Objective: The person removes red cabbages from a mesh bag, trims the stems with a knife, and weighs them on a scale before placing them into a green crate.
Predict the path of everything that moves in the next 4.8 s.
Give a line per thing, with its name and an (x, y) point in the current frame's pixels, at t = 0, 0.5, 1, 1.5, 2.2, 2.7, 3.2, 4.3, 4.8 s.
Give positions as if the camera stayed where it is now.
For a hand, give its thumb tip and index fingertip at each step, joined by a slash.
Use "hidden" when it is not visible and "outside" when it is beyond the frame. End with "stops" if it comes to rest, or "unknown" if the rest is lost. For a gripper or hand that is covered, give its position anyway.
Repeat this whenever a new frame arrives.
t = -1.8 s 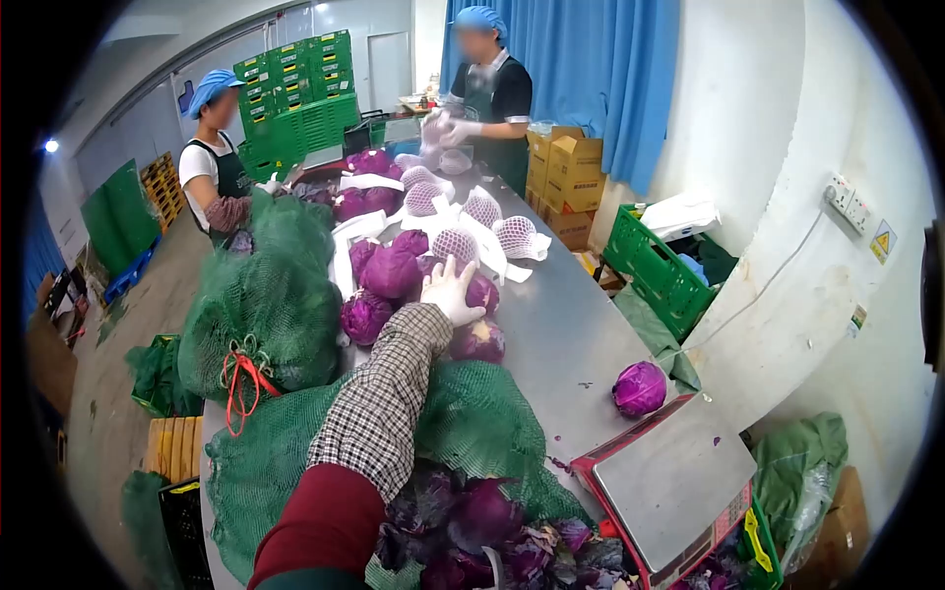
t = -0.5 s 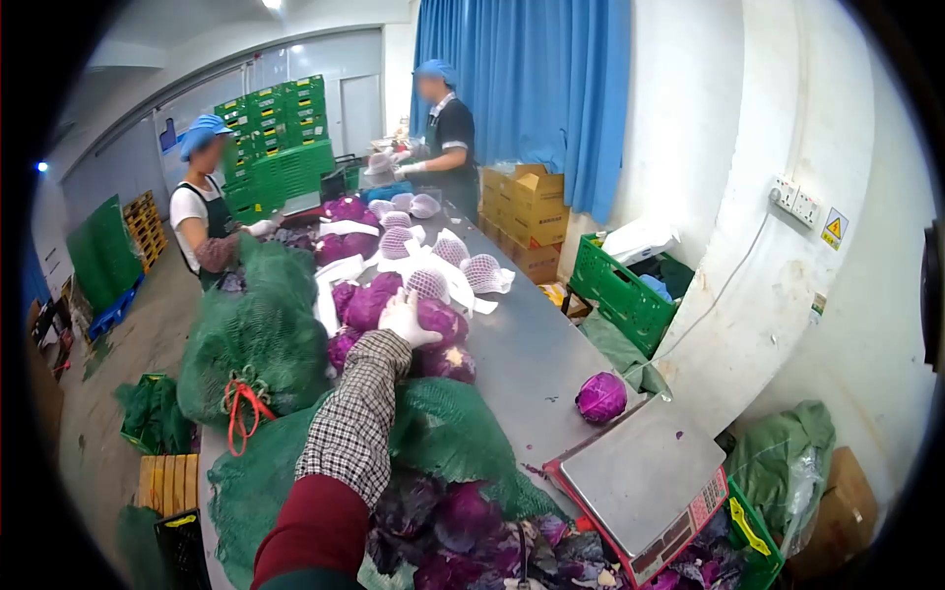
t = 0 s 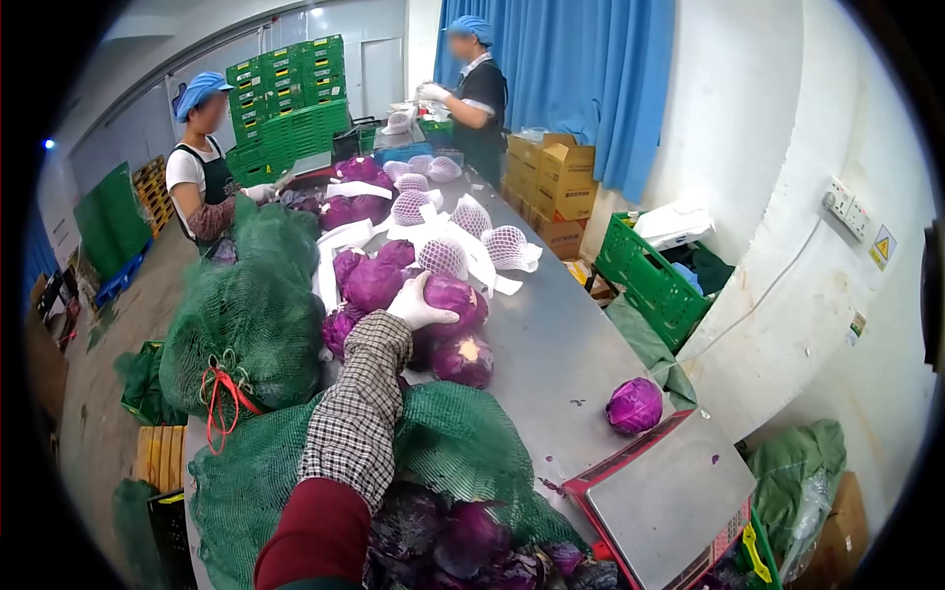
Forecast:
large red cabbage: (514, 362) (601, 431) (688, 495) (685, 534) (690, 512) (637, 528) outside outside outside
curved knife with wooden handle: hidden hidden outside outside outside outside (706, 527) outside hidden

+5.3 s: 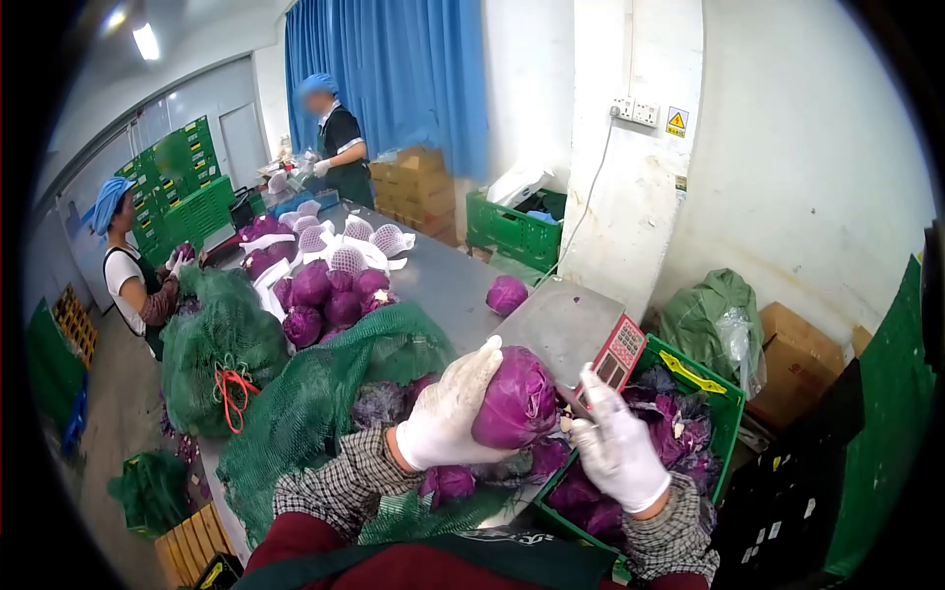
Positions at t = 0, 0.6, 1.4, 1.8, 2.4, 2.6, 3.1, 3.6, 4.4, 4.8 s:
large red cabbage: (511, 398) (513, 389) (521, 404) (529, 404) (539, 320) (536, 318) (537, 319) (534, 325) (509, 386) (499, 387)
curved knife with wooden handle: (569, 395) (525, 388) (679, 391) (549, 383) (636, 419) (630, 421) (652, 421) (597, 374) (566, 355) (522, 394)
left hand: (506, 444)/(501, 347) (515, 437)/(506, 344) (519, 455)/(512, 368) (529, 447)/(533, 360) (554, 343)/(524, 291) (538, 316)/(507, 275) (494, 282)/(472, 266) (526, 282)/(530, 299) (489, 407)/(506, 343) (503, 431)/(477, 344)
right hand: (575, 424)/(593, 368) (541, 423)/(551, 369) (671, 398)/(696, 375) (560, 402)/(563, 383) (616, 440)/(624, 422) (614, 440)/(617, 427) (636, 426)/(636, 416) (582, 385)/(578, 379) (553, 378)/(551, 344) (533, 424)/(548, 373)

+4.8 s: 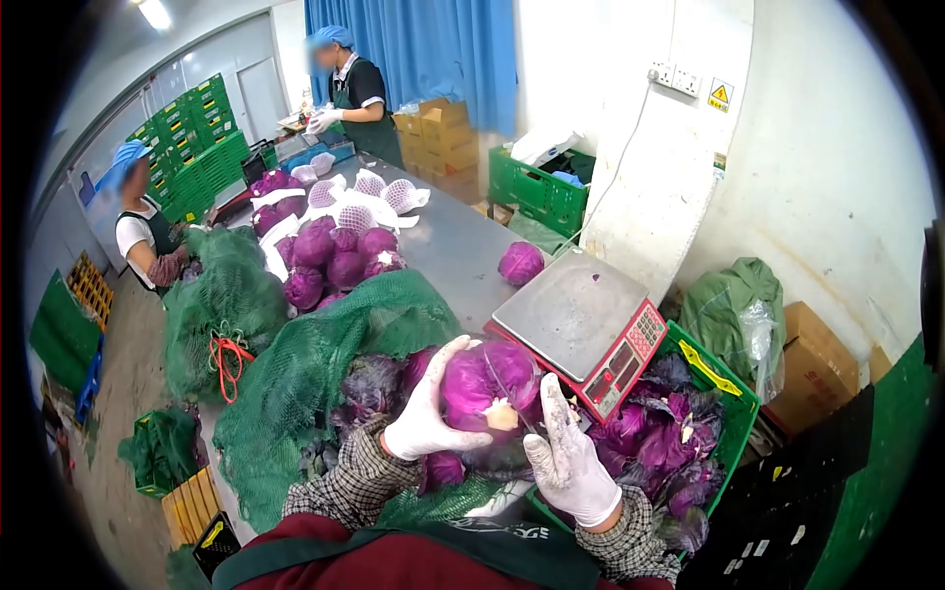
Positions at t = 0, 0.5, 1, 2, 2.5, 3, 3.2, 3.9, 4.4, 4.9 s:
large red cabbage: (490, 389) (491, 414) (472, 437) (468, 453) (470, 419) (490, 454) (494, 474) (484, 494) (480, 503) (493, 503)
curved knife with wooden handle: (514, 404) (510, 403) (572, 410) (583, 425) (594, 423) (603, 421) (535, 420) (533, 499) (535, 535) (567, 514)
left hand: (488, 444)/(470, 338) (497, 465)/(469, 368) (451, 496)/(463, 379) (422, 479)/(470, 389) (427, 416)/(475, 379) (478, 402)/(537, 435) (477, 415)/(537, 448) (516, 466)/(532, 526) (490, 467)/(511, 542) (462, 477)/(512, 499)
right hand: (522, 442)/(548, 381) (528, 439)/(546, 388) (566, 452)/(554, 440) (556, 469)/(561, 433) (571, 481)/(567, 470) (586, 459)/(591, 433) (537, 472)/(537, 450) (554, 517)/(553, 474) (560, 553)/(552, 528) (556, 537)/(556, 508)

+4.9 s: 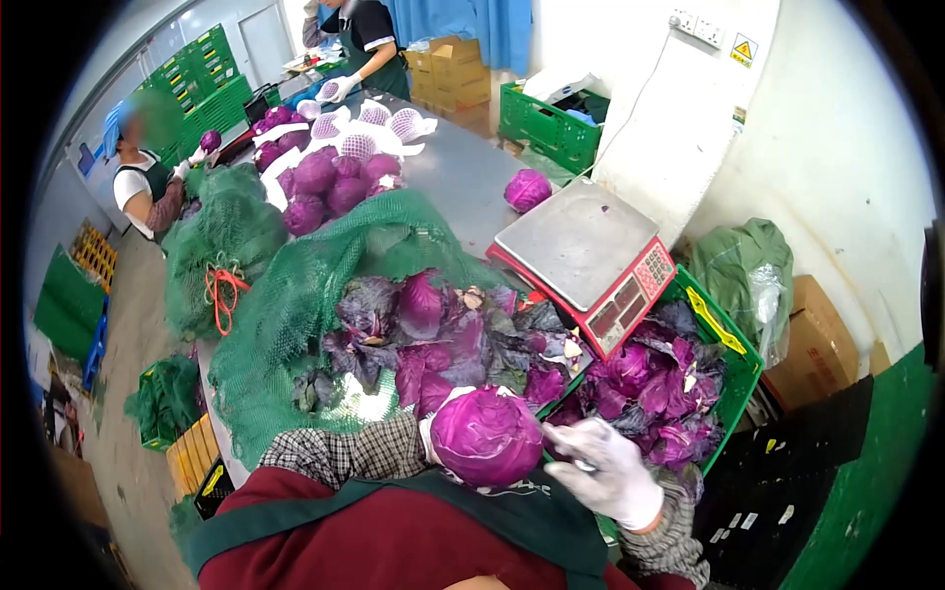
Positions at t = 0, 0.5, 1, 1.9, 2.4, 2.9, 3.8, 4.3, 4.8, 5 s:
large red cabbage: (486, 437) (472, 431) (563, 227) (571, 213) (491, 147) (418, 158) stops
curved knife with wooden handle: (563, 450) (676, 368) (641, 401) (569, 383) hidden hidden (508, 326) (440, 359) (374, 389) (387, 397)
small red cabbage with dark outer leaves: (369, 308) (369, 308) (369, 308) hidden hidden hidden (370, 310) (386, 346) (381, 413) (381, 422)
left hand: (454, 406)/(506, 433) (445, 385)/(494, 397) (569, 233)/(545, 192) (553, 270)/(555, 169) (507, 159)/(466, 137) (431, 180)/(410, 149) (363, 331)/(337, 304) (380, 371)/(365, 348) (347, 434)/(330, 413) (369, 439)/(328, 409)
right hand: (549, 476)/(551, 442) (641, 384)/(641, 379) (616, 420)/(622, 411) (542, 412)/(539, 400) (495, 359)/(494, 347) (505, 364)/(504, 359) (496, 357)/(496, 352) (456, 364)/(454, 356) (392, 418)/(384, 399) (395, 437)/(387, 421)

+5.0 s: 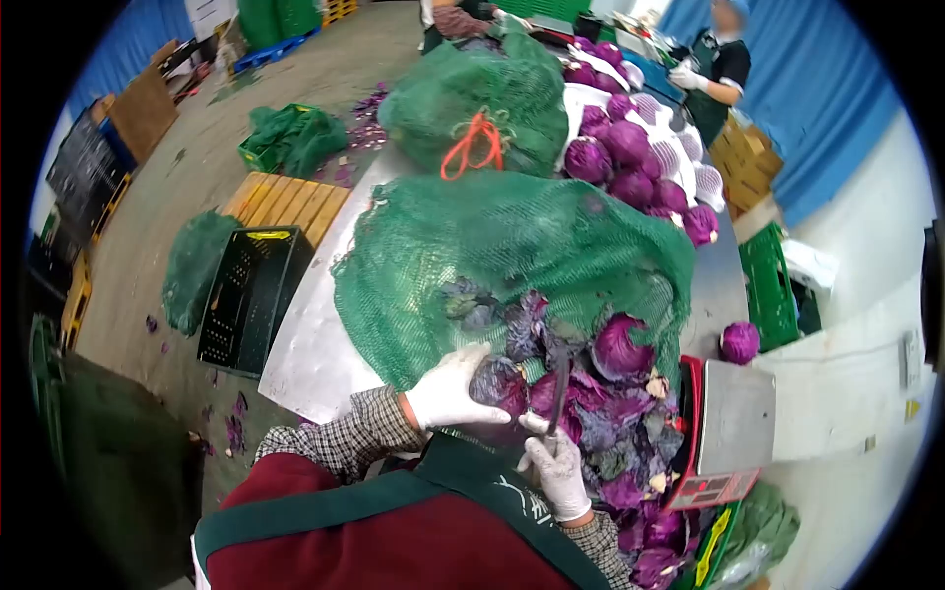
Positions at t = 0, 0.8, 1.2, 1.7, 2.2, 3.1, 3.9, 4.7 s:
curved knife with wooden handle: (557, 406) (525, 406) (527, 407) (564, 397) (611, 382) (572, 398) (581, 386) (591, 367)
small red cabbage with dark outer leaves: (498, 389) (495, 398) (498, 404) (489, 432) (541, 414) (535, 402) (548, 393) (563, 411)
left hand: (502, 416)/(483, 347) (489, 433)/(487, 360) (496, 433)/(488, 365) (483, 466)/(480, 405) (526, 452)/(535, 396) (528, 437)/(541, 358) (555, 426)/(563, 360) (558, 438)/(568, 383)
right hand: (530, 441)/(530, 418) (530, 434)/(536, 429) (528, 420)/(533, 421) (520, 431)/(525, 431) (572, 416)/(577, 408) (565, 420)/(574, 400) (566, 408)/(587, 381) (588, 399)/(588, 391)

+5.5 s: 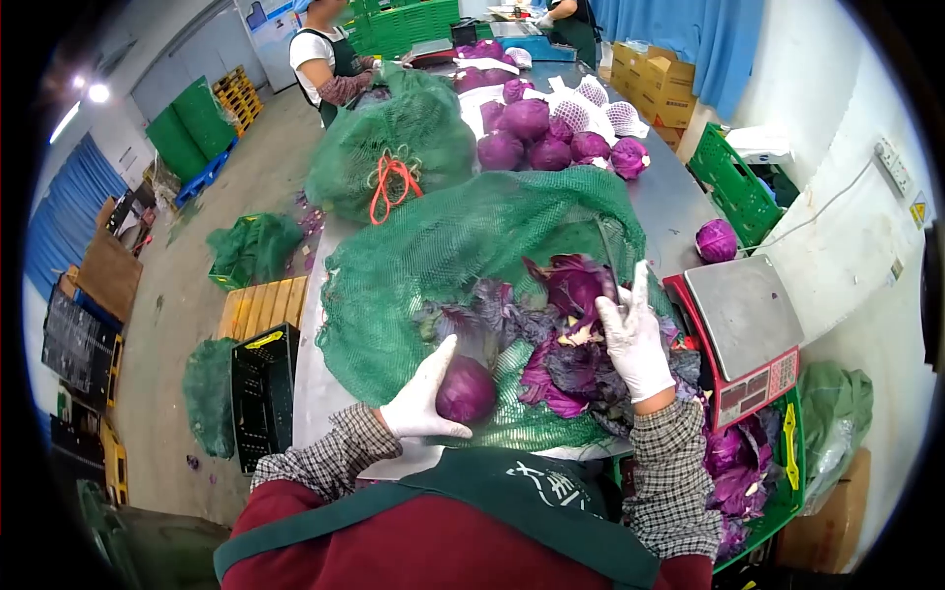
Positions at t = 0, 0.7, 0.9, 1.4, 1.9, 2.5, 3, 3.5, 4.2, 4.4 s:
curved knife with wooden handle: (619, 295) (538, 368) (509, 377) (522, 374) (568, 368) (641, 363) (634, 325) (547, 370) (544, 364) (553, 352)
small red cabbage with dark outer leaves: (464, 389) (494, 410) (492, 398) (493, 388) (503, 381) (523, 396) (510, 383) (513, 385) (514, 379) (520, 377)
left hand: (467, 433)/(448, 339) (486, 447)/(486, 369) (489, 433)/(481, 358) (488, 403)/(501, 345) (504, 367)/(501, 343) (506, 382)/(486, 333) (499, 362)/(497, 345) (494, 366)/(490, 353) (534, 410)/(508, 361) (540, 412)/(510, 358)
right hand: (600, 306)/(635, 267) (529, 404)/(525, 383) (519, 410)/(512, 387) (522, 394)/(519, 381) (559, 397)/(564, 390) (618, 397)/(622, 395) (623, 342)/(632, 328) (554, 413)/(555, 386) (548, 395)/(564, 366) (553, 384)/(561, 371)

